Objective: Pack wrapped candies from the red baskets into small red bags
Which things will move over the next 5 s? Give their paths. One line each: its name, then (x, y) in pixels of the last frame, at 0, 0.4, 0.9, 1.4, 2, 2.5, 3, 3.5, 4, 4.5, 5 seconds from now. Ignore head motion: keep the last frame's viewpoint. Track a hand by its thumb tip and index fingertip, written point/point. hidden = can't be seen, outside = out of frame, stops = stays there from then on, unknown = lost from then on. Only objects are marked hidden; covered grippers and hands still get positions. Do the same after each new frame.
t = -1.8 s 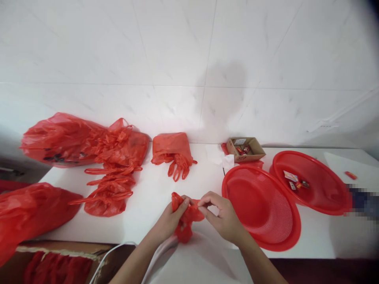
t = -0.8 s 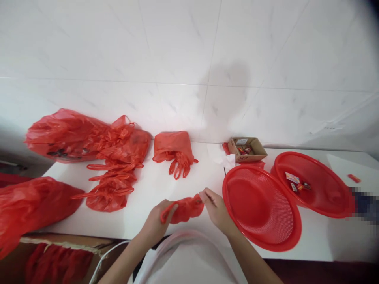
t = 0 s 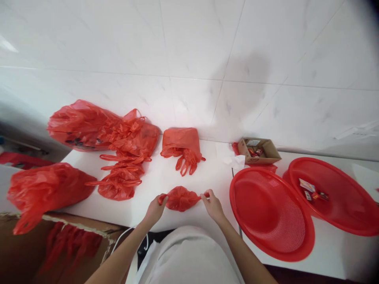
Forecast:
small filled red bag: (182, 199) (183, 205) (185, 198) (185, 198) (177, 195) (184, 198) (141, 209) (110, 205) stops
left hand: (168, 197)/(170, 198) (172, 207)/(178, 203) (170, 198)/(175, 191) (179, 193)/(183, 184) (165, 182)/(168, 179) (176, 192)/(179, 183) (133, 203)/(141, 199) (105, 200)/(108, 192) unknown
right hand: (202, 195)/(203, 195) (194, 206)/(190, 199) (200, 197)/(197, 193) (192, 194)/(192, 193) (192, 194)/(194, 202) (198, 193)/(200, 203) (204, 203)/(205, 202) (199, 207)/(199, 207) (192, 210)/(192, 214) (196, 219)/(197, 223) (186, 226)/(189, 230)

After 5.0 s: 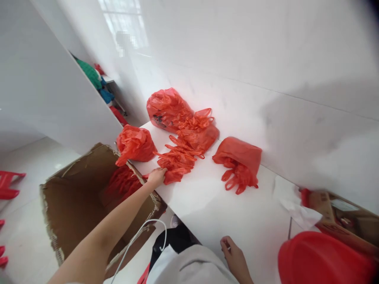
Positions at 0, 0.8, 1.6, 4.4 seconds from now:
small filled red bag: (165, 177) (132, 194) hidden hidden
small filled red bag: (172, 165) (172, 165) (172, 167) (139, 192)
left hand: (162, 176)/(167, 173) (135, 189)/(135, 186) (168, 161)/(170, 160) (138, 189)/(139, 187)
right hand: (221, 240)/(221, 246) (198, 202)/(199, 208) (199, 196)/(198, 205) (198, 196)/(201, 208)

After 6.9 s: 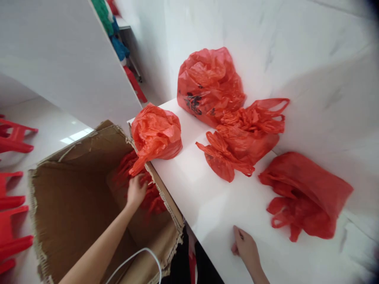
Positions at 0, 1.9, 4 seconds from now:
crumpled red plastic bag: (151, 142) (151, 142) (169, 134)
right hand: (233, 227)/(232, 241) (234, 227)/(233, 241) (200, 162)/(201, 156)

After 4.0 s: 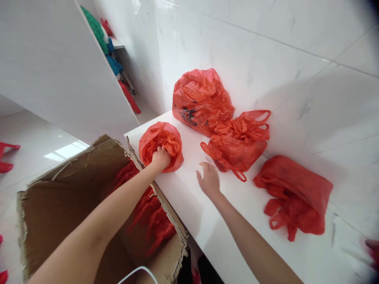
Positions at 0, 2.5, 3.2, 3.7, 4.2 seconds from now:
small filled red bag: (220, 157) hidden (165, 227) (164, 225) (163, 220)
right hand: (199, 171)/(200, 165) (230, 225)/(230, 224) stops

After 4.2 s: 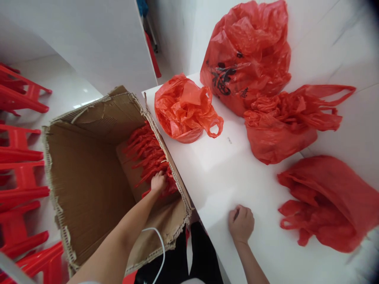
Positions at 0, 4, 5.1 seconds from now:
left hand: (167, 181)/(168, 179) (205, 194)/(194, 176) outside
right hand: (236, 210)/(237, 208) outside outside

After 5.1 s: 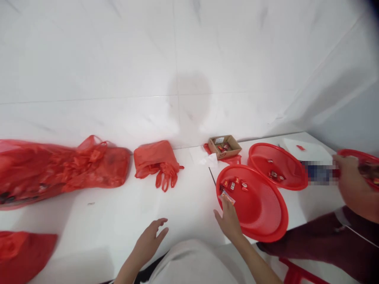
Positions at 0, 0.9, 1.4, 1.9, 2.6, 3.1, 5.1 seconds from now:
stack of flat red bags: (156, 161) (156, 161) (154, 169) (154, 162) stops
empty red plastic bag: hidden hidden hidden (186, 187) (182, 207) (179, 216) (190, 207)
left hand: (166, 228)/(167, 222) (156, 201)/(156, 202) (150, 189)/(163, 190) (165, 163)/(168, 166) (178, 195)/(180, 201) (160, 200)/(162, 201) (177, 203)/(181, 203)
right hand: (217, 208)/(219, 196) (171, 188)/(168, 186) (160, 205)/(155, 208) (190, 199)/(199, 209) (191, 187)/(191, 187) (202, 202)/(198, 202) unknown

